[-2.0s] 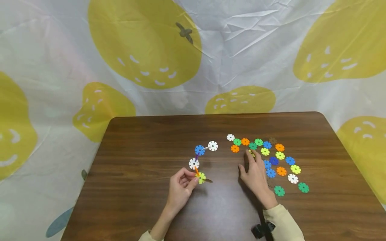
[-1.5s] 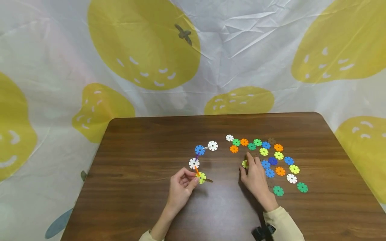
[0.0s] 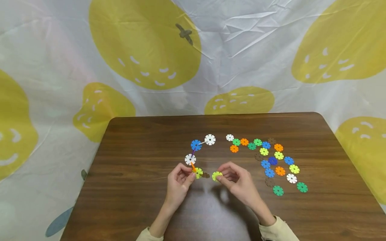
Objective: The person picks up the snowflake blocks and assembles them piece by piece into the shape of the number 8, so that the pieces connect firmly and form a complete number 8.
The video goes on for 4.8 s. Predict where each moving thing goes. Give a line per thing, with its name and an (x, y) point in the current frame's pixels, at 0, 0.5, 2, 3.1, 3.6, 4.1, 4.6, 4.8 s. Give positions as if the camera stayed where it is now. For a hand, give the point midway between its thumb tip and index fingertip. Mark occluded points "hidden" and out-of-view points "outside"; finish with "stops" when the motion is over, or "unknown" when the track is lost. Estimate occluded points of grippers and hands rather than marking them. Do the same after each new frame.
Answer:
multicolored snowflake block chain: (190, 159) (189, 160) (200, 158) (197, 149) (193, 149) (192, 148) stops
yellow-green snowflake block: (217, 176) (213, 178) (210, 183) (204, 177) (200, 176) stops
blue snowflake block: (265, 164) (265, 164) (265, 164) (265, 164) (261, 166) (258, 169) (254, 171) (252, 173)
right hand: (218, 172) (214, 174) (213, 179) (223, 170) (246, 161) (253, 164) (253, 168) (252, 169)

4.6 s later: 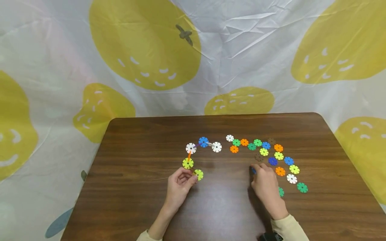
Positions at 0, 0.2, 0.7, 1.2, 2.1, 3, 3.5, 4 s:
multicolored snowflake block chain: (191, 148) (189, 148) (189, 146) (186, 146) (190, 148) (191, 145) (185, 145) (183, 143)
yellow-green snowflake block: (198, 175) (197, 174) (197, 172) (195, 172) (198, 174) (198, 173) (194, 171) (192, 169)
blue snowflake block: (253, 171) (252, 173) (244, 176) (227, 174) (206, 175) (205, 173) (201, 172) (199, 170)
orange snowflake block: (234, 149) (234, 149) (234, 149) (234, 149) (234, 149) (234, 149) (234, 149) (229, 157)
right hand: (253, 168) (252, 169) (243, 173) (228, 173) (208, 173) (208, 171) (225, 156) (228, 156)

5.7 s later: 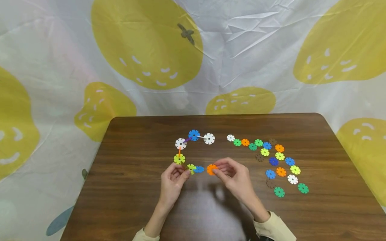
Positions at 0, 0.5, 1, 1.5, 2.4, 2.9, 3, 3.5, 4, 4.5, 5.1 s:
multicolored snowflake block chain: (181, 143) (184, 144) (188, 143) (197, 136) (188, 137) stops
yellow-green snowflake block: (191, 169) (193, 170) (193, 169) (192, 164) (183, 165) stops
blue snowflake block: (199, 169) (200, 172) (200, 172) (198, 168) (190, 169) stops
orange snowflake block: (212, 170) (208, 172) (207, 173) (206, 171) (198, 173) (197, 173) (197, 173) stops
light green snowflake block: (237, 143) (237, 143) (237, 143) (237, 143) (237, 143) (237, 143) (237, 144) (235, 156) (235, 161) (233, 167) (218, 173)
left hand: (191, 168) (192, 169) (194, 168) (203, 170) (197, 170) stops
right hand: (215, 166) (211, 168) (211, 170) (210, 170) (221, 158) (233, 145) (233, 145) (233, 152) (233, 157) (230, 163) (217, 169)

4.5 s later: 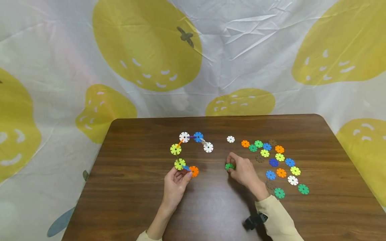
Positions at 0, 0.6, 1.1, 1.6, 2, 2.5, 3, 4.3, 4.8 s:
light green snowflake block: (229, 166) (211, 169) (204, 171) (203, 170) (201, 172) (202, 169) stops
blue snowflake block: (271, 175) (271, 175) (271, 175) (271, 175) (271, 175) (271, 175) (271, 175) (268, 169) (258, 174)
right hand: (229, 164) (215, 168) (210, 169) (210, 169) (206, 171) (208, 167) (242, 165) (264, 170) (257, 171)

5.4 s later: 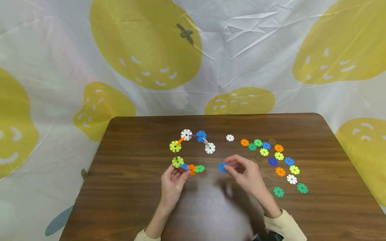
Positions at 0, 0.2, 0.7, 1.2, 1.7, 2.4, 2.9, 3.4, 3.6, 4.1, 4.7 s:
multicolored snowflake block chain: (186, 135) (187, 135) (189, 137) (192, 138) (192, 137) (194, 136) (192, 137) (203, 137) (199, 136) (204, 134) (198, 131)
yellow-green snowflake block: (177, 162) (178, 162) (180, 164) (181, 164) (181, 163) (182, 162) (182, 163) (185, 159) (184, 160) (184, 154) (178, 150)
blue snowflake block: (185, 166) (185, 166) (187, 169) (187, 168) (187, 168) (188, 167) (188, 168) (189, 165) (189, 167) (188, 161) (181, 158)
orange snowflake block: (192, 169) (192, 170) (193, 171) (194, 172) (194, 171) (194, 170) (195, 171) (195, 171) (196, 171) (192, 167) (186, 164)
blue snowflake block: (223, 167) (212, 168) (207, 168) (207, 170) (208, 170) (208, 170) (209, 170) (208, 173) (209, 172) (207, 169) (201, 168)
left hand: (191, 167) (191, 167) (192, 169) (193, 169) (193, 169) (193, 170) (194, 170) (194, 169) (196, 169) (207, 169) (201, 167)
right hand: (225, 163) (216, 163) (211, 164) (211, 166) (211, 167) (211, 167) (212, 167) (212, 170) (213, 167) (212, 166) (242, 175)

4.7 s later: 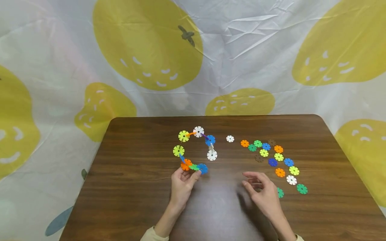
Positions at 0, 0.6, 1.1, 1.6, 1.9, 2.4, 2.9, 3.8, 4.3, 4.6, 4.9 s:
blue snowflake block: (203, 169) (200, 170) (199, 170) (199, 171) (199, 171) (199, 171) (200, 173) (200, 172) (196, 172) stops
dark green snowflake block: (280, 193) (280, 193) (277, 191) (254, 178) (233, 168) (211, 168) (207, 171) (208, 169) (204, 169) stops
brown snowflake block: (267, 182) (267, 182) (267, 182) (267, 182) (267, 182) (267, 182) (267, 182) (267, 182) (267, 182) (263, 179) (248, 165)
right hand: (242, 175) (272, 185) (274, 187) (252, 173) (233, 165) (214, 166) (211, 169) (257, 174) (265, 179) (263, 174) (248, 162)

